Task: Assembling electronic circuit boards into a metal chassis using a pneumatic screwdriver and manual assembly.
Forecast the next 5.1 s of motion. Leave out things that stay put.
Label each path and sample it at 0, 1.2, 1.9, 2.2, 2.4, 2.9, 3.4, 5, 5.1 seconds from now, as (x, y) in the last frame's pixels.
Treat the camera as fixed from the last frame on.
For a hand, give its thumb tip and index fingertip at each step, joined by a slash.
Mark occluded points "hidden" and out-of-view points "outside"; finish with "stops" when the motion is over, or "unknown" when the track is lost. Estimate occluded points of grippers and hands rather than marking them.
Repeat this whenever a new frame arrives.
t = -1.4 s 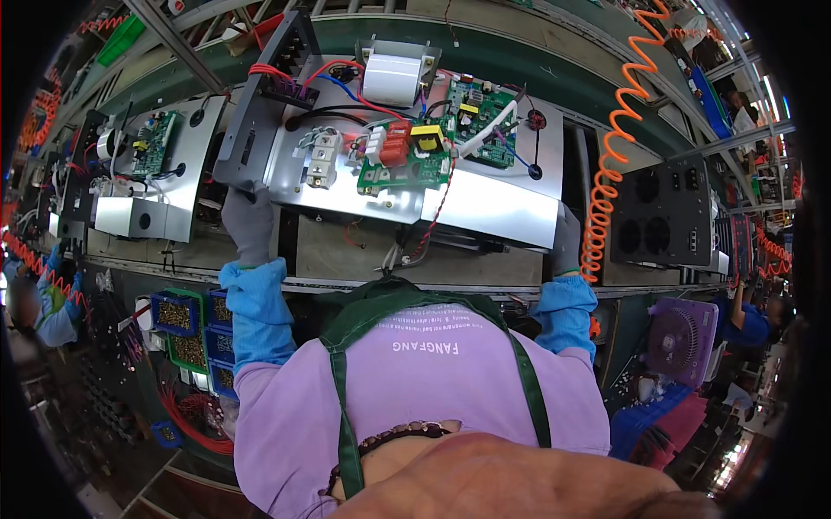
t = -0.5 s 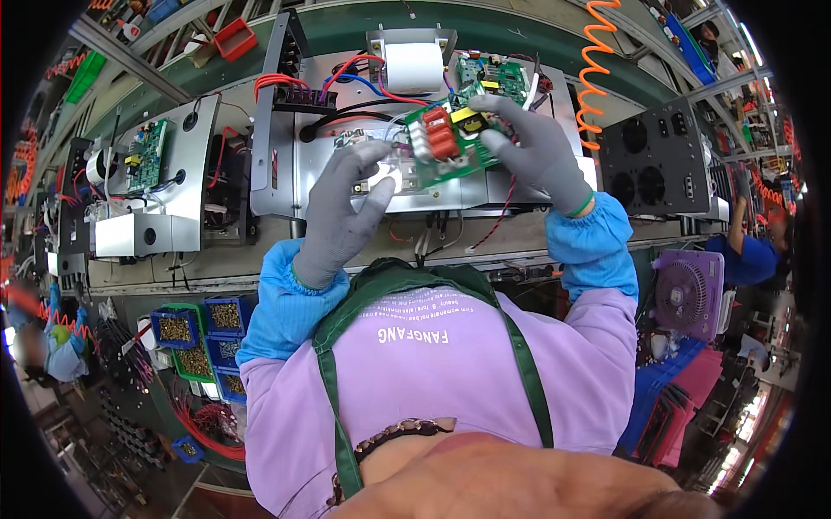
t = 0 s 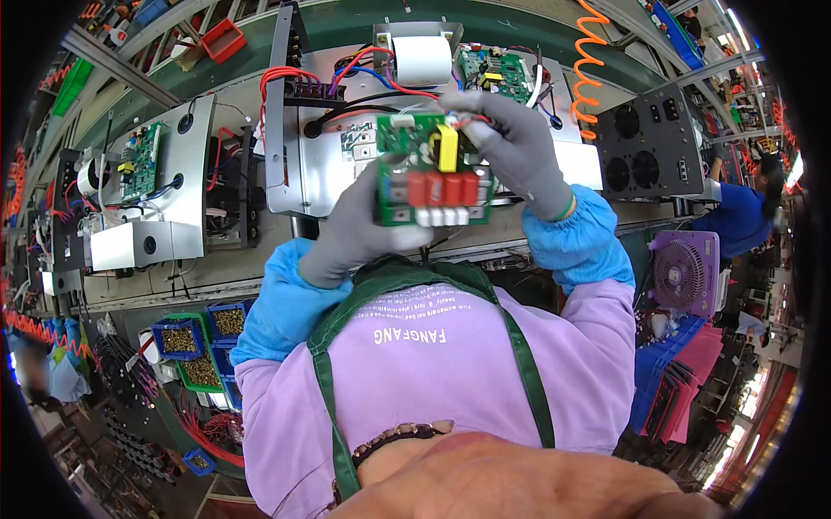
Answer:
green circuit board with red capacitors: (435, 170) (358, 157) (370, 155) (370, 160) (368, 159) (375, 159) (370, 160) (398, 138) (398, 137)
blue wire with purple terminal: (366, 71) (366, 71) (455, 107) (439, 130) (458, 86) stops
left hand: (420, 222)/(411, 154) (377, 188)/(367, 167) (382, 177)/(372, 164) (382, 179)/(370, 167) (384, 176)/(370, 163) (383, 183)/(369, 167) (368, 181)/(357, 167) (361, 179)/(361, 163) (357, 179)/(353, 162)
right hand: (463, 125)/(443, 100) (431, 112)/(441, 106) (476, 80)/(464, 76) (467, 117)/(450, 112) (464, 129)/(441, 115) (443, 126)/(432, 121) (444, 132)/(430, 114) (434, 169)/(397, 114) (433, 169)/(397, 111)

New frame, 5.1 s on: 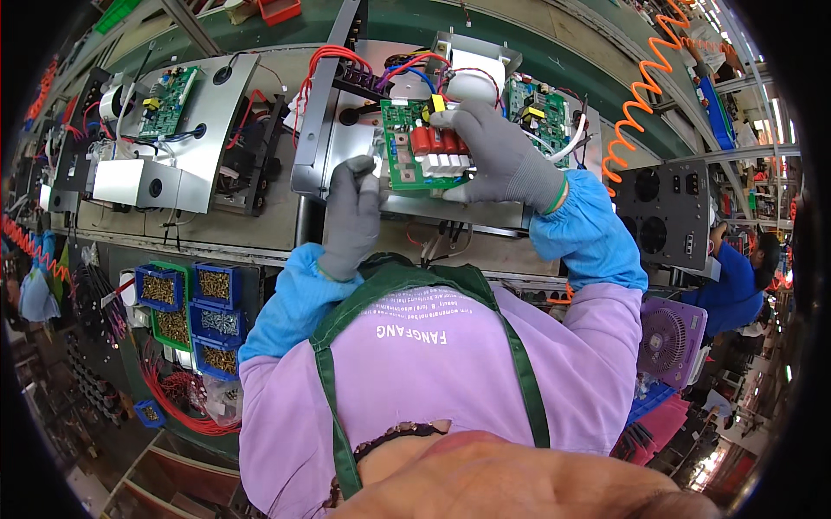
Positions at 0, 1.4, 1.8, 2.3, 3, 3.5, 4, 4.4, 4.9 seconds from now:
blue wire with purple terminal: (499, 112) (499, 112) (499, 112) (498, 129) (496, 151) (492, 137) stops
white sleeved cable: (573, 143) (573, 143) (573, 143) (573, 143) (573, 143) (573, 143) (533, 167) (553, 172) (556, 161)
left hand: (378, 177)/(378, 159) (384, 153)/(377, 129) (395, 161)/(382, 134) (390, 159)/(384, 131) (390, 154)/(385, 128) (402, 190)/(389, 169) (431, 187)/(441, 168) stops
right hand: (455, 186)/(436, 121) (441, 185)/(431, 132) (397, 135)/(394, 120) (433, 115)/(433, 106) (502, 177)/(493, 167) (531, 155)/(513, 142) (492, 174)/(485, 170) (567, 161)/(575, 170) (610, 138)/(606, 132)

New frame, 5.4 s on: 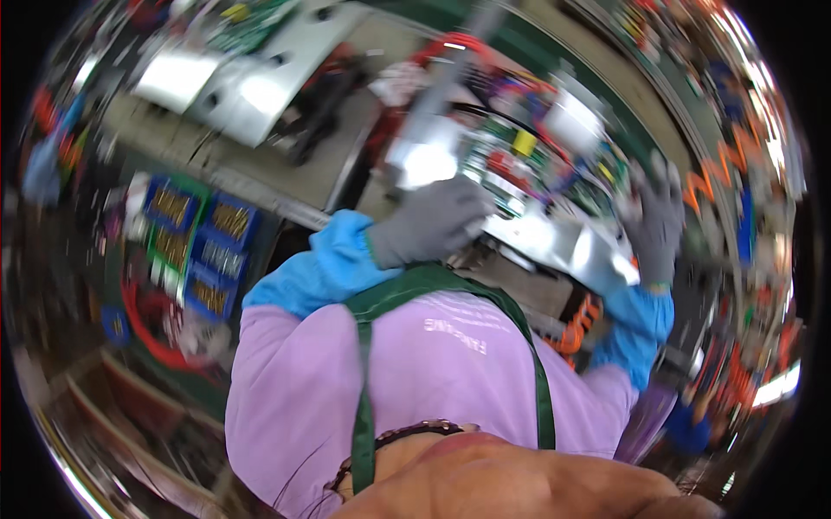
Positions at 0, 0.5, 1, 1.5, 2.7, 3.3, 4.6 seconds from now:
thin twisted red and black wire: hidden hidden hidden hidden (618, 39) (646, 148) (618, 143)
white sleeved cable: (605, 218) (605, 215) hidden hidden (577, 200) (582, 208) (589, 202)
left hand: (481, 227)/(489, 215) (344, 230)/(345, 223) (183, 298)/(175, 304) (206, 210)/(203, 210) (630, 76)/(649, 13) (617, 195)/(658, 152) (604, 181)/(606, 182)
right hand: (625, 199)/(641, 178) (642, 208)/(659, 217) (649, 212)/(655, 207) (646, 211)/(656, 193) (581, 207)/(589, 176) (591, 195)/(594, 185) (609, 227)/(612, 218)

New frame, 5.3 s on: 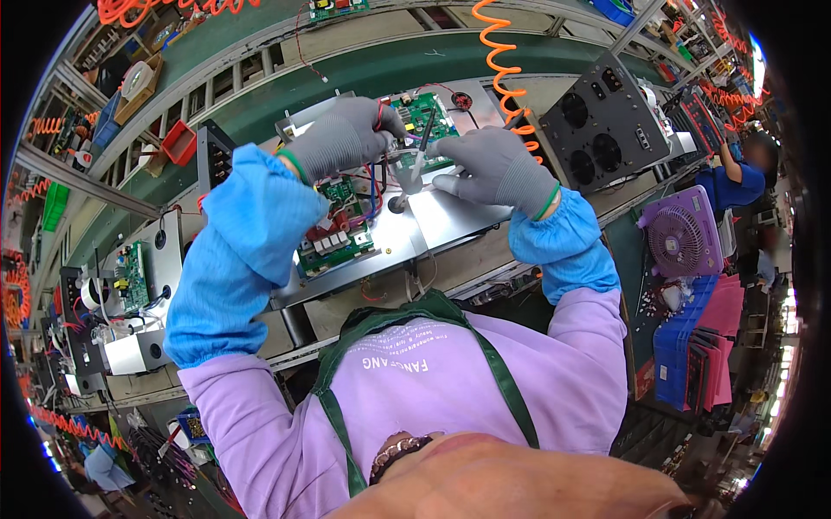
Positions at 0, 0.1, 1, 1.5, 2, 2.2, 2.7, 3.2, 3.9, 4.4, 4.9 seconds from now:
red-handled brush: hidden hidden hidden hidden hidden (174, 437) (174, 437) (175, 452) (173, 423) (171, 405) (179, 401)
white sleeved cable: (418, 165) (418, 164) (436, 173) (384, 185) stops
left hand: (385, 143)/(395, 139) (378, 125)/(385, 123) (407, 224)/(422, 189) (279, 268)/(280, 247) (288, 253)/(288, 235) (242, 296)/(236, 276) (202, 429)/(199, 433) (167, 442)/(171, 442) (204, 438)/(203, 426) (214, 441)/(212, 431) (213, 439)/(212, 429)
right hand: (446, 182)/(440, 156) (445, 185)/(439, 159) (442, 138)/(429, 129) (335, 150)/(321, 142) (284, 204)/(272, 192) (277, 202)/(267, 188) (218, 211)/(211, 202) (216, 395)/(210, 387) (171, 439)/(171, 432) (164, 413)/(171, 413) (170, 403)/(177, 407)

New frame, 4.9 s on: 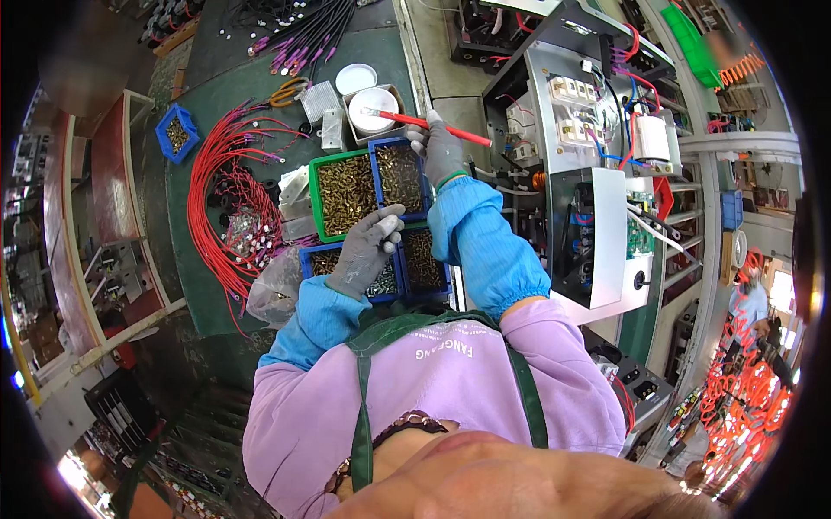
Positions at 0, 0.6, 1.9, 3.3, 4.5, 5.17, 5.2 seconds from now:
red-handled brush: (426, 125) (568, 276) (638, 419) (645, 409) (643, 405) (672, 472) (679, 473)
left hand: (392, 220)/(401, 210) (463, 247)/(477, 250) (577, 440)/(585, 445) (578, 441)/(585, 444) (577, 440)/(585, 443) (576, 443)/(592, 441) (576, 441)/(592, 439)
right hand: (430, 115)/(419, 120) (594, 303)/(585, 254) (636, 419)/(632, 414) (639, 415)/(636, 410) (633, 413)/(630, 413) (667, 467)/(674, 461) (673, 478)/(682, 471)

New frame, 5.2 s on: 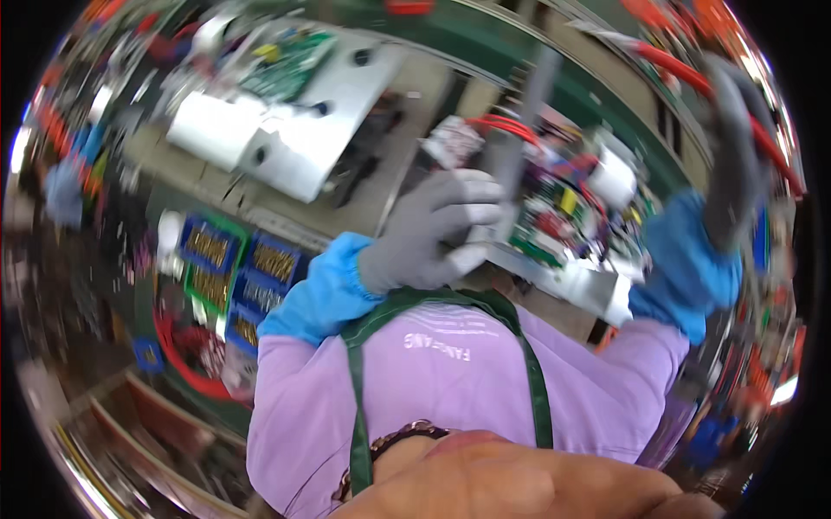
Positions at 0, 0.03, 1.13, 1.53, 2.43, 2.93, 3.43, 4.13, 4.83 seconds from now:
red-handled brush: (695, 84) (693, 62) (178, 223) (191, 217) (336, 186) (683, 259) (695, 257) (666, 241) (664, 247)
black module with purple wire terminals: hidden hidden hidden hidden hidden (530, 156) (538, 190) (572, 130) (573, 129)
left hand: (472, 241)/(487, 214) (468, 240)/(479, 213) (255, 280)/(255, 271) (250, 282)/(248, 275) (376, 254)/(384, 243) (527, 175)/(541, 167) (520, 170)/(551, 183) (554, 122)/(559, 113) (555, 120)/(558, 112)
right hand: (671, 87)/(671, 69) (694, 78)/(689, 54) (170, 228)/(173, 231) (187, 213)/(187, 220) (409, 285)/(397, 204) (684, 321)/(696, 283) (697, 317)/(705, 279) (685, 273)/(678, 241) (675, 251)/(665, 229)

